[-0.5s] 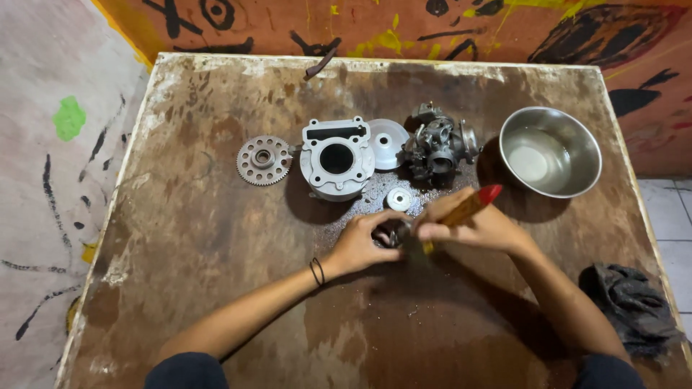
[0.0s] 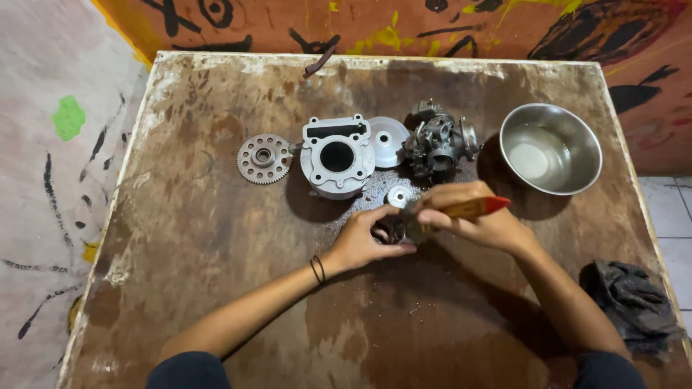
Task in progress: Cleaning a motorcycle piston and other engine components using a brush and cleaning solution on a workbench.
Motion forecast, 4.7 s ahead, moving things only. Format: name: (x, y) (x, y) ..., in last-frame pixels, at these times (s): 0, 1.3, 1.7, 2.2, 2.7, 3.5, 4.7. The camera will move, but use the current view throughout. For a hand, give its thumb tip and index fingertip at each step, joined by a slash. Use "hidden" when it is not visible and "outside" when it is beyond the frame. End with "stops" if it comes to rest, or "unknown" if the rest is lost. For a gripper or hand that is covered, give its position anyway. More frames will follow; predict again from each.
red-tipped wooden paintbrush: (454, 214) (456, 219) (450, 219) (455, 202) (456, 234) (454, 231) (456, 211)
left hand: (408, 251)/(403, 217) (405, 249)/(405, 218) (405, 249)/(406, 217) (407, 253)/(403, 216) (407, 258)/(409, 216) (403, 234)/(400, 225) (404, 249)/(400, 223)
right hand: (423, 219)/(423, 216) (418, 238)/(423, 236) (421, 238)/(425, 240) (420, 218)/(423, 218) (420, 250)/(426, 240) (416, 250)/(430, 243) (422, 219)/(438, 226)

